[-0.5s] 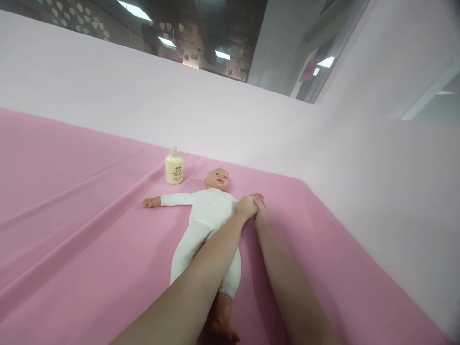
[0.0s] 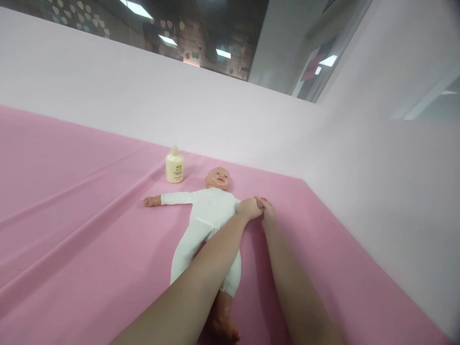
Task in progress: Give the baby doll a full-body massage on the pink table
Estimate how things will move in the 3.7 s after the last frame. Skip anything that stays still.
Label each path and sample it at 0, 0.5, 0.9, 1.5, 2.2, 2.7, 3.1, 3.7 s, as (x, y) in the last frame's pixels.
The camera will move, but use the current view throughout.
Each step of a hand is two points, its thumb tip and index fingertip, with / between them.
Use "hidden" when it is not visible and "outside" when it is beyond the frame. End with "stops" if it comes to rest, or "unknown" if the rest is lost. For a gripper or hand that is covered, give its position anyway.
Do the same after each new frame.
right hand: (259, 199)/(258, 199) (262, 200)/(263, 207) (266, 200)/(262, 209) (267, 199)/(261, 208) (261, 200)/(257, 204) (265, 201)/(260, 205) (266, 201)/(261, 204) (260, 201)/(256, 201)

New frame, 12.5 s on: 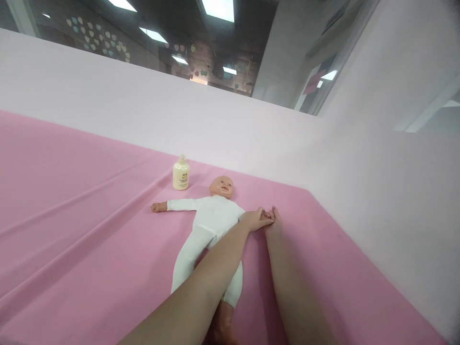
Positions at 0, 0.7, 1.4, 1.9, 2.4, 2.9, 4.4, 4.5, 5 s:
left hand: (274, 222)/(264, 215) (263, 211)/(260, 214) (262, 210)/(258, 213) (265, 214)/(261, 212) (261, 223)/(259, 217) (207, 208)/(212, 207) (204, 217)/(206, 211) (203, 218)/(204, 216) (205, 218)/(203, 217)
right hand: (274, 207)/(273, 208) (265, 211)/(268, 208) (263, 209)/(263, 212) (267, 207)/(263, 209) (268, 208)/(266, 204) (266, 212)/(273, 206) (207, 213)/(204, 209) (206, 213)/(205, 212) (202, 218)/(198, 214)

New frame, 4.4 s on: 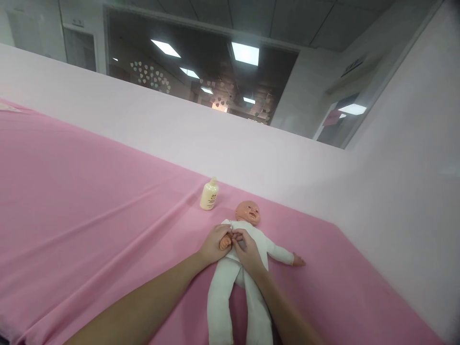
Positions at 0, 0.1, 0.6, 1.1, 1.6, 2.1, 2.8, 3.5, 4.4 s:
right hand: (235, 240)/(232, 235) (234, 240)/(233, 239) (232, 245)/(228, 239) (231, 244)/(227, 238) (230, 242)/(228, 241) (226, 248)/(226, 232) (223, 249)/(233, 244) (232, 240)/(232, 242) (232, 241)/(234, 245)

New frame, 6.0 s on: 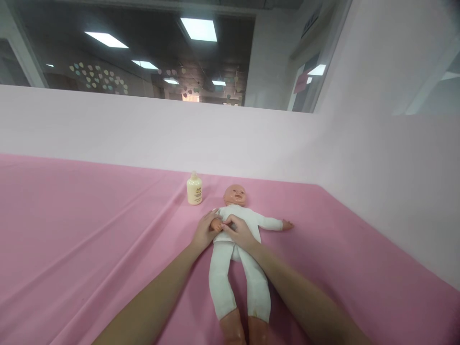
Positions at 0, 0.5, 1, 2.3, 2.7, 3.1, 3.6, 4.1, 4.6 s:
baby doll in white outfit: (236, 239) (235, 239) (236, 238) (236, 239) (236, 239) (240, 238) (239, 230) stops
left hand: (222, 226)/(221, 219) (218, 225)/(218, 221) (207, 209)/(206, 219) (182, 213)/(184, 209) (183, 213)/(184, 205) (227, 248)/(235, 238) (262, 317)/(267, 280) (258, 324)/(264, 275) (252, 315)/(263, 275)
right hand: (223, 224)/(224, 228) (221, 229)/(219, 220) (221, 226)/(217, 226) (228, 249)/(221, 248) outside/(216, 339) (253, 308)/(242, 282) (266, 312)/(244, 279) (259, 311)/(244, 289) (252, 318)/(240, 287)

